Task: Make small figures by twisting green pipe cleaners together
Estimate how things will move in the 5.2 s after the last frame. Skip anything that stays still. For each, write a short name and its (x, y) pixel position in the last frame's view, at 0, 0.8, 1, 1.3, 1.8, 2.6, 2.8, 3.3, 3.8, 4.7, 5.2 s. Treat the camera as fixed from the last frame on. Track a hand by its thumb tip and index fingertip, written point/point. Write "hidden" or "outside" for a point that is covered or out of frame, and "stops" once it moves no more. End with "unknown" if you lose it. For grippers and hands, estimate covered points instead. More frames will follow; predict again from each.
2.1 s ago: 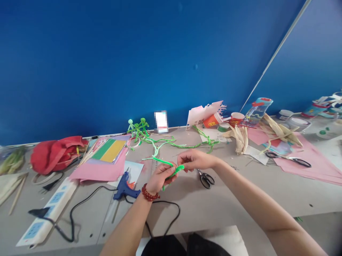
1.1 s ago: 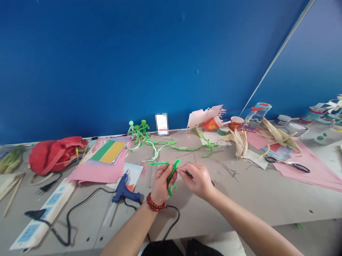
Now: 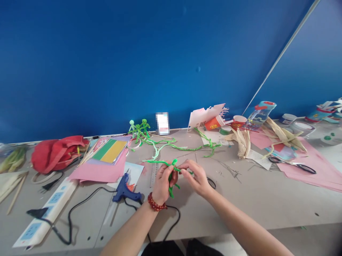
green pipe cleaner figure: (172, 171) (179, 171) (181, 170) (179, 170) (178, 168) (181, 171) (180, 171) (176, 169) (179, 172) stops
left hand: (173, 164)/(172, 171) (183, 169)/(180, 175) (183, 170)/(182, 172) (184, 170)/(182, 174) (180, 168)/(179, 170) (181, 172)/(184, 170) (180, 172)/(183, 170) (176, 165)/(175, 164) (180, 167)/(179, 169) stops
right hand: (182, 169)/(178, 170) (184, 168)/(183, 168) (185, 168)/(185, 170) (184, 166)/(186, 169) (185, 165)/(186, 168) (188, 169)/(187, 171) (188, 170)/(188, 172) (187, 162)/(184, 162) (184, 167)/(183, 169) (186, 169)/(187, 170) (184, 166)/(187, 169)

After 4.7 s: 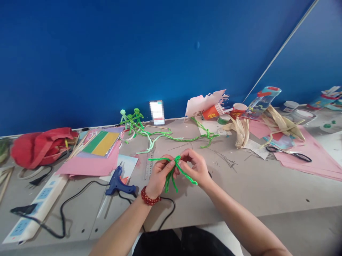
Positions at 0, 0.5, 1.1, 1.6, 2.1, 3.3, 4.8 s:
left hand: (175, 162)/(175, 164) (175, 163)/(175, 164) (173, 162)/(175, 163) (173, 162)/(174, 162) (176, 163)/(171, 152) (177, 164)/(177, 164) (174, 162)/(175, 164)

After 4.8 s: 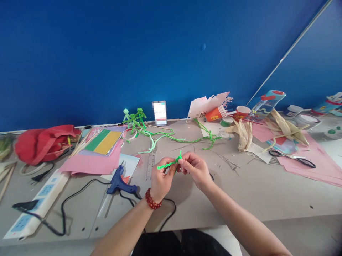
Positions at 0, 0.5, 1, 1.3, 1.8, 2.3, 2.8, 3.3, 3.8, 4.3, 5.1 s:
green pipe cleaner figure: (175, 162) (174, 161) (178, 161) (177, 166) (180, 168) (181, 163) (181, 164) (180, 164) (180, 163) (180, 163) (177, 160)
left hand: (177, 163)/(177, 165) (175, 160)/(175, 158) (180, 164)/(179, 161) (179, 164)/(178, 163) (181, 167)/(177, 165) (179, 166)/(183, 162) (177, 165)/(182, 161) (176, 164)/(180, 162) (175, 166)/(180, 163) (175, 166)/(178, 164) (173, 164)/(175, 160)
right hand: (179, 160)/(183, 165) (185, 155)/(185, 160) (185, 162)/(184, 165) (185, 161)/(183, 164) (185, 164)/(187, 168) (184, 162)/(184, 165) (187, 165)/(185, 166) (185, 163)/(185, 165) (186, 163)/(183, 165) (183, 163)/(183, 165) (180, 164)/(182, 164)

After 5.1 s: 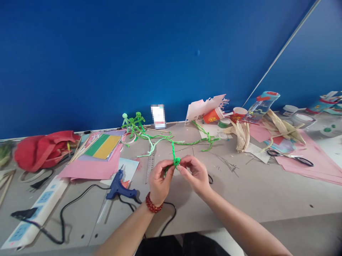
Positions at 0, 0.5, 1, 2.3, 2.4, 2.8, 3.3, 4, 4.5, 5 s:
left hand: (172, 167)/(173, 163) (172, 168)/(174, 165) (175, 168)/(174, 164) (175, 169)/(175, 166) (175, 169)/(176, 165) (172, 169)/(173, 164) (171, 170)/(176, 166) stops

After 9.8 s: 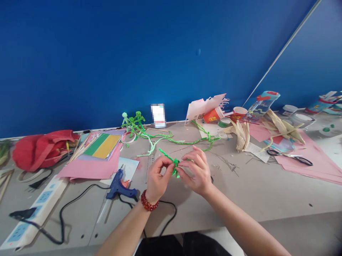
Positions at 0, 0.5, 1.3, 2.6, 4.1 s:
right hand: (180, 167)/(179, 167) (183, 164)/(181, 167) (190, 159)/(187, 158) (181, 166)/(183, 171) (184, 167)/(179, 165)

